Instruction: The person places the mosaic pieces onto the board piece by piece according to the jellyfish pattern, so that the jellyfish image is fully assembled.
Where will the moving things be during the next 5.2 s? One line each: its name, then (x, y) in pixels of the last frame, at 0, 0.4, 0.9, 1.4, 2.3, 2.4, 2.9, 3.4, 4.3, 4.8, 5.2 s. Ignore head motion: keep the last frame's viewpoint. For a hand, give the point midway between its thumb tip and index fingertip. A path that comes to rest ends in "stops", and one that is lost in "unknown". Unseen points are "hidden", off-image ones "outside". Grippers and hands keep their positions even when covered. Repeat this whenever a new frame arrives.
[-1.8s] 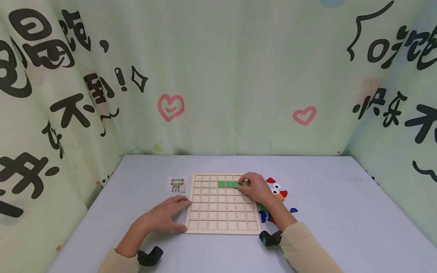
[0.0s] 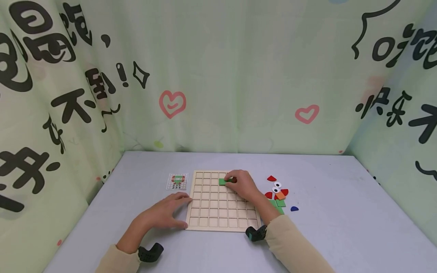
right hand: (230, 181) (225, 181) (222, 181) (224, 181) (240, 182) (241, 183) (252, 182) (265, 183) (270, 191) stops

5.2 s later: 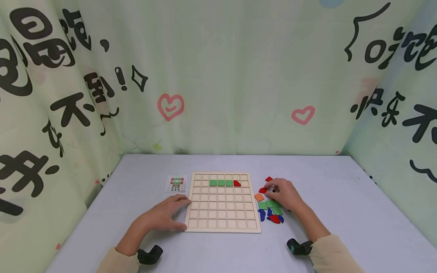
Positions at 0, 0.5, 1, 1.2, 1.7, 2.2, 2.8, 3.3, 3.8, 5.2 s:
red quarter-circle tile: (263, 190) (262, 190) (262, 190) (261, 189) (249, 187) (239, 185) (234, 185) (228, 184) (222, 183) (207, 183)
right hand: (270, 189) (269, 189) (268, 189) (267, 188) (256, 186) (246, 184) (241, 183) (236, 183) (229, 183) (215, 182)

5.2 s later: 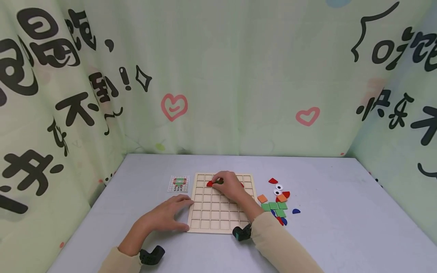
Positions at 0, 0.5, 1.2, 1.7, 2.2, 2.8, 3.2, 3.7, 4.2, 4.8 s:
right hand: (218, 183) (216, 183) (223, 183) (234, 185) (246, 187) (261, 188) (271, 190) (266, 196) stops

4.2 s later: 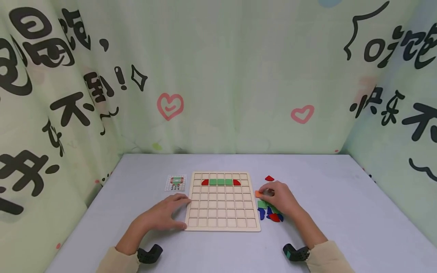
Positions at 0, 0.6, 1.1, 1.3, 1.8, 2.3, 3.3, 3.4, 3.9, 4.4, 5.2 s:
orange square tile: (258, 194) (255, 191) (248, 192) (245, 191) (240, 191) stops
white eye tile: (273, 190) (273, 190) (273, 190) (273, 190) (273, 190) (273, 190) (273, 190) (273, 190) (274, 189) (272, 189) (264, 191)
right hand: (263, 193) (260, 191) (254, 191) (251, 191) (246, 189) (243, 188) (265, 187) (269, 186) (277, 186) (274, 187) (266, 189)

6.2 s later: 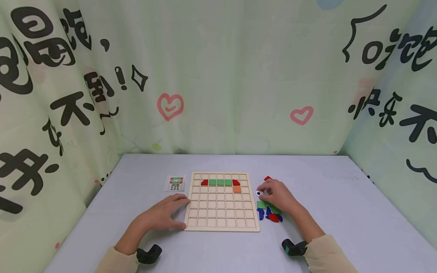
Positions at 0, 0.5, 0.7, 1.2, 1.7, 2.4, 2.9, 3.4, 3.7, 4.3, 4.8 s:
white eye tile: (259, 193) (255, 192) (251, 190) (237, 190) (230, 189) stops
right hand: (262, 192) (258, 190) (254, 189) (243, 189) (236, 189) (233, 188) (232, 188) (240, 187) (248, 185) (263, 185) (273, 185)

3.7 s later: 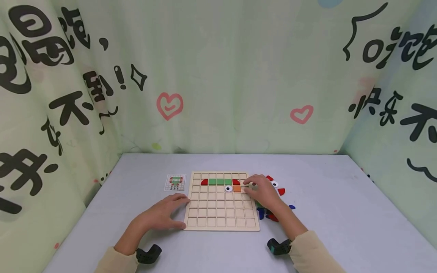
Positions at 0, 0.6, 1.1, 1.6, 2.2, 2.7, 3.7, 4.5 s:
white eye tile: (274, 184) (274, 184) (274, 184) (275, 184) (264, 187) (262, 187) (257, 186) (244, 186)
right hand: (248, 185) (263, 184) (273, 184) (278, 185) (267, 185) (265, 185) (261, 184) (248, 185)

